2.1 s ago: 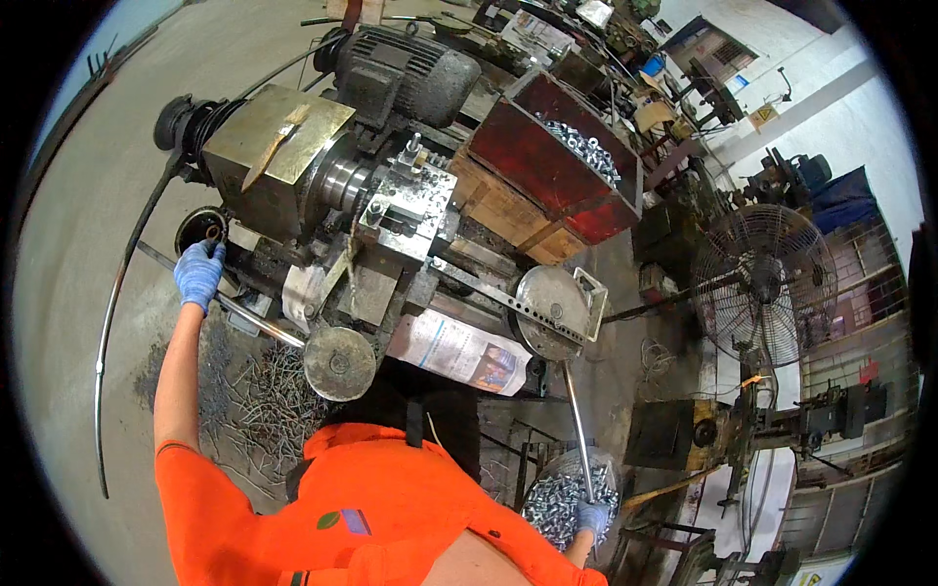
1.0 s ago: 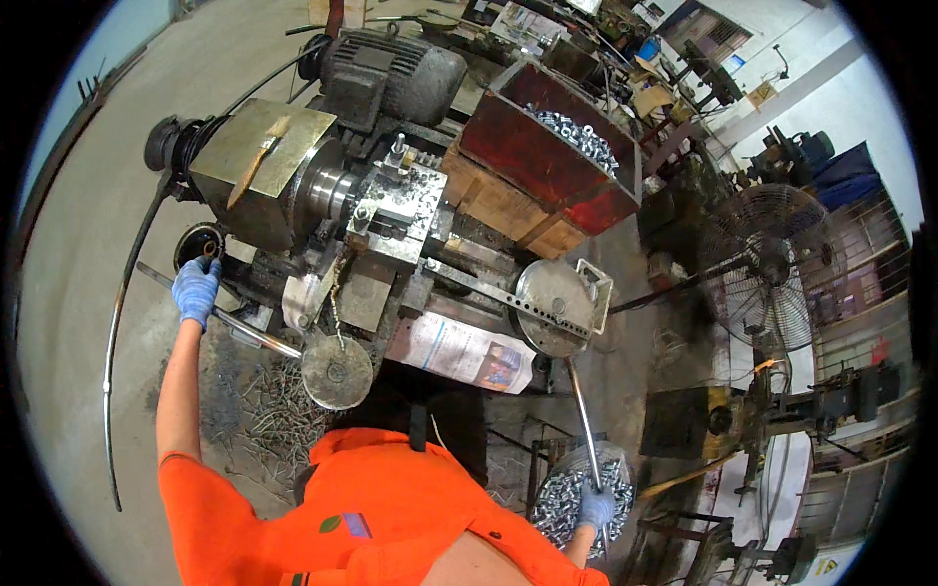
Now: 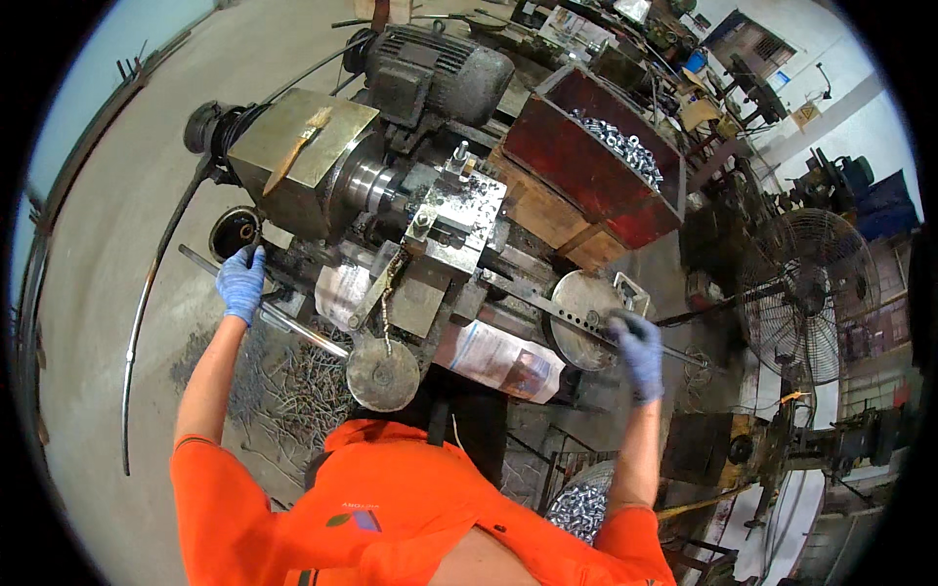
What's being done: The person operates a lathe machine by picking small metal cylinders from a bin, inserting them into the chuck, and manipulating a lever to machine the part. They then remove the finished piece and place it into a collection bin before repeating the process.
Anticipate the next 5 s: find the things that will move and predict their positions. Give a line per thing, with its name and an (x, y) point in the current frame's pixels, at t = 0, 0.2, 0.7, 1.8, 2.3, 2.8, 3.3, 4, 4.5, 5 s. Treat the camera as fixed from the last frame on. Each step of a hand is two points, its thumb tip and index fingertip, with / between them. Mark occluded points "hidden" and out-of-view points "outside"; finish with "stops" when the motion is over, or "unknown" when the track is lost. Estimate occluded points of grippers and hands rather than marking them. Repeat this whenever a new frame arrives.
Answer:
long bent chuck lever: (145, 293) (145, 293) (145, 293) (145, 293) (145, 293) (174, 308) (177, 280) (171, 297) stops
wooden-handled brush: (296, 149) (296, 149) (296, 149) (296, 149) (296, 149) (296, 149) (296, 149) (296, 149) (344, 168) (382, 230)
small metal cylinder: hidden hidden (389, 200) (389, 200) (389, 200) hidden hidden (455, 172) (599, 252) (596, 362)
long curly metal shaving: (387, 300) (387, 300) (390, 364) hidden hidden hidden hidden hidden hidden hidden
left hand: (261, 248)/(257, 250) (264, 243)/(262, 243) (191, 318)/(192, 315) (284, 313)/(277, 312) (176, 270)/(174, 264) (180, 327)/(171, 338) (201, 286)/(185, 269) (271, 188)/(253, 148) (328, 197)/(329, 176) (376, 238)/(374, 227)
right hand: (611, 323)/(610, 313) (413, 309)/(421, 275) (427, 391)/(432, 361) (523, 417)/(532, 406) (496, 268)/(509, 241) (373, 222)/(406, 200) (378, 225)/(404, 203) (439, 197)/(471, 186) (580, 263)/(600, 242) (581, 361)/(592, 348)

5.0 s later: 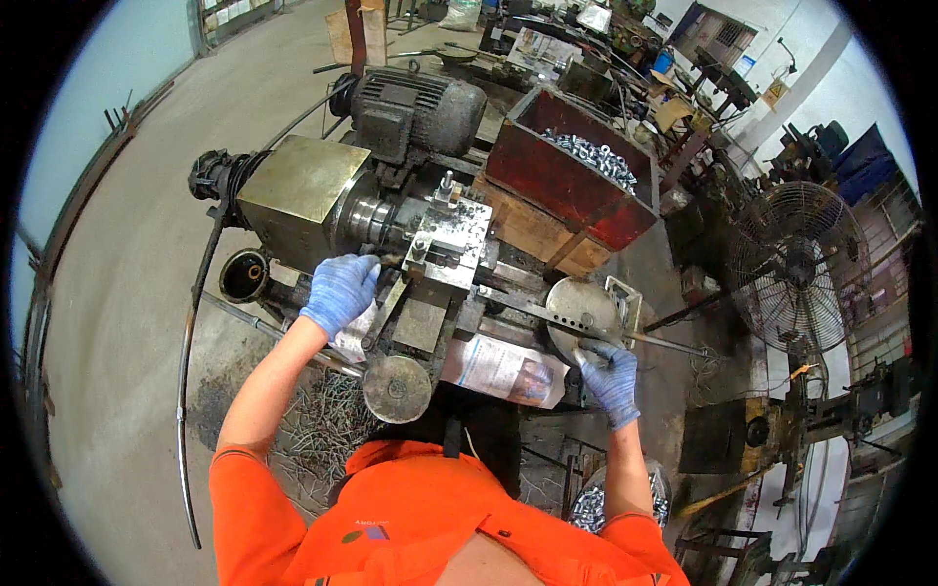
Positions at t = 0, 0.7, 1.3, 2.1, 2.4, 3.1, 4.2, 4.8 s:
wooden-handled brush: (378, 262) (307, 190) stops
small metal cylinder: (586, 353) (665, 439) hidden hidden hidden hidden hidden hidden
small metal cylinder: hidden hidden hidden (625, 451) (529, 363) (511, 362) hidden (533, 365)
left hand: (374, 270)/(370, 261) (251, 216)/(249, 205) (313, 309)/(306, 312) (336, 296)/(339, 290) (497, 356)/(491, 382) (472, 341)/(484, 353) (496, 393)/(492, 385) (360, 333)/(362, 323)
right hand: (576, 358)/(584, 345) (656, 433)/(657, 437) (597, 478)/(609, 486) (612, 450)/(616, 451) (502, 421)/(517, 381) (471, 418)/(489, 388) (515, 438)/(523, 427) (500, 406)/(514, 379)

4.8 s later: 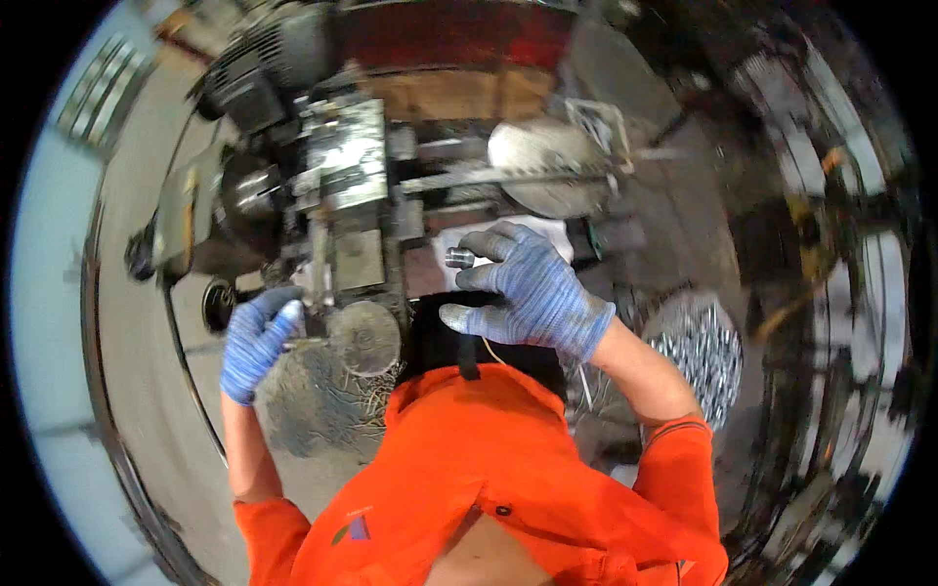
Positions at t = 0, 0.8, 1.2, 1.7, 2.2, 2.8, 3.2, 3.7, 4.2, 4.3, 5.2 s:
steel feed lever on large disc: (657, 154) (657, 154) (657, 154) (657, 154) (657, 154) (657, 154) (657, 154) (675, 155) (699, 210) (684, 232) (674, 269)
long bent chuck lever: (191, 381) (209, 410) (206, 413) (192, 418) (200, 404) (171, 395) (180, 410) stops
lathe carriage with steel tool block: (344, 154) (344, 154) (344, 154) (344, 154) (344, 154) (344, 154) (344, 154) (371, 155) (360, 159) stops
small metal cylinder: (460, 258) (284, 193) (281, 191) hidden hidden (281, 187) (281, 187) (281, 187) (281, 187) hidden hidden
left hand: (296, 310)/(299, 297) (228, 423)/(233, 426) (229, 422)/(232, 426) (208, 429)/(206, 431) (224, 423)/(222, 424) (192, 390)/(197, 389) (286, 337)/(282, 337) (234, 361)/(229, 356) (215, 332)/(212, 328) (221, 356)/(225, 358) (222, 336)/(242, 349)
right hand: (458, 319)/(463, 278) (292, 222)/(311, 193) (284, 223)/(302, 191) (276, 229)/(301, 192) (278, 228)/(304, 190) (301, 191)/(327, 160) (586, 168)/(603, 166) (670, 177)/(684, 147) (676, 212)/(693, 202) (675, 237)/(692, 233) (712, 336)/(726, 336)

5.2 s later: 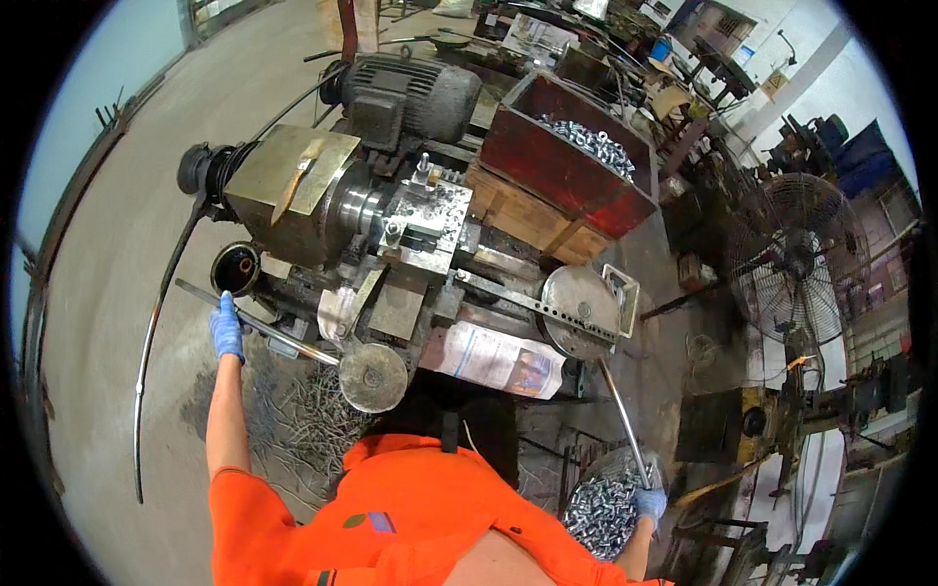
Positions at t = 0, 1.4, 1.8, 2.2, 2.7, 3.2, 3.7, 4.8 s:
steel feed lever on large disc: (627, 428) (619, 431) (619, 432) (617, 431) (615, 432) (614, 433) (614, 434) (656, 333)
right hand: (641, 490)/(652, 493) (630, 497)/(641, 503) (631, 498)/(639, 505) (626, 501)/(635, 508) (624, 502)/(634, 509) (621, 502)/(631, 511) (620, 505)/(629, 512) (645, 339)/(672, 331)

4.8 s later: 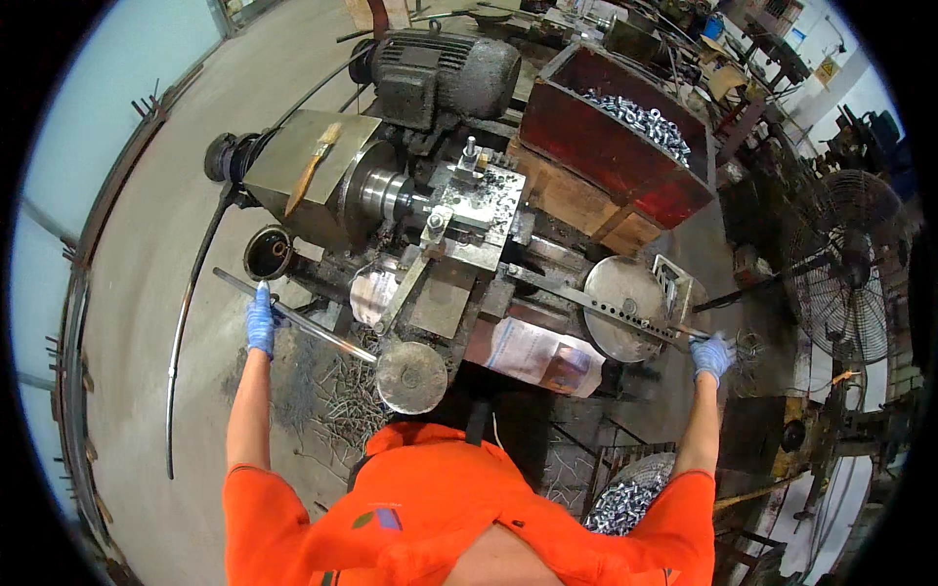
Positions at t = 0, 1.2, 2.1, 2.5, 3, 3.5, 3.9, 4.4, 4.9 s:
long bent chuck lever: (180, 319) (180, 319) (180, 319) (180, 319) (207, 335) (207, 319) (200, 346) stops
wooden-handled brush: (312, 166) (312, 166) (312, 166) (312, 166) (312, 166) (312, 166) (312, 166) (318, 180) (409, 215)
small metal cylinder: (419, 204) (419, 204) (419, 204) (419, 204) (440, 194) (464, 184) (485, 176) (635, 262) (631, 360)
left hand: (264, 286)/(276, 300) (273, 308)/(277, 313) (391, 253)/(391, 233) (220, 266)/(216, 265) (206, 346)/(205, 358) (225, 320)/(213, 312) (275, 215)/(254, 186) (315, 206)/(304, 181) (407, 231)/(405, 217)
right hand: (694, 338)/(723, 332) (630, 421)/(637, 419) (615, 421)/(623, 420) (609, 351)/(620, 347) (389, 228)/(420, 209) (390, 226)/(421, 206) (467, 184)/(501, 172) (615, 268)/(634, 250) (614, 361)/(628, 347)

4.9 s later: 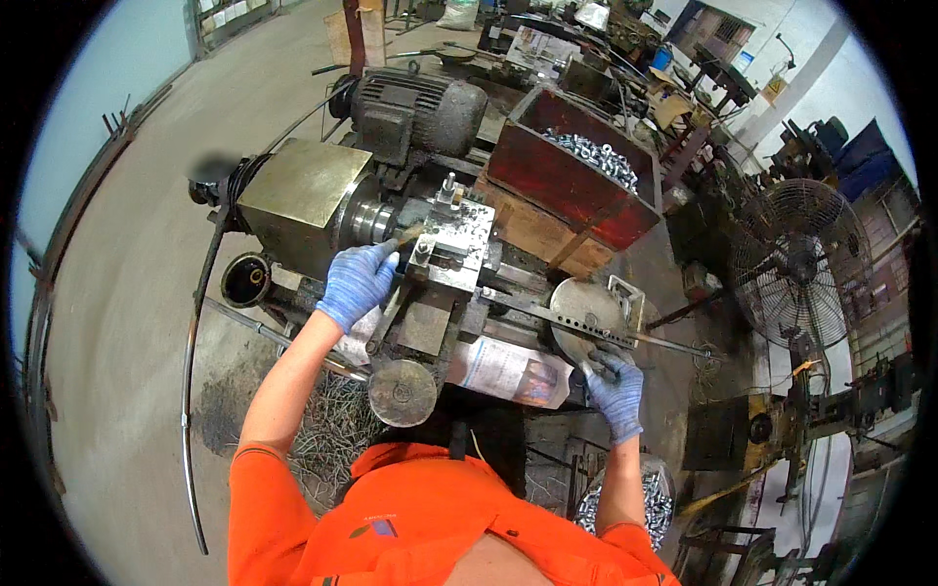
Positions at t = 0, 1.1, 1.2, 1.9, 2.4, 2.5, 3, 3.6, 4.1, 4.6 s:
wooden-handled brush: (396, 243) (308, 194) stops
small metal cylinder: (598, 366) (674, 476) (662, 489) hidden hidden hidden hidden hidden hidden hidden
small metal cylinder: hidden hidden hidden hidden (578, 359) (544, 340) (503, 329) (400, 293) (403, 234) (407, 234)
left hand: (395, 257)/(392, 244) (271, 275)/(269, 268) (306, 300)/(299, 305) (312, 307)/(300, 304) (480, 320)/(475, 314) (505, 326)/(497, 325) (501, 334)/(486, 342) (388, 285)/(392, 306) (170, 362)/(164, 363) (198, 388)/(190, 389)
right hand: (584, 368)/(594, 355) (669, 468)/(669, 474) (656, 485)/(659, 494) (587, 477)/(597, 490) (550, 399)/(571, 367) (517, 394)/(532, 352) (482, 380)/(490, 353) (407, 352)/(404, 317) (387, 264)/(410, 237) (374, 256)/(401, 238)

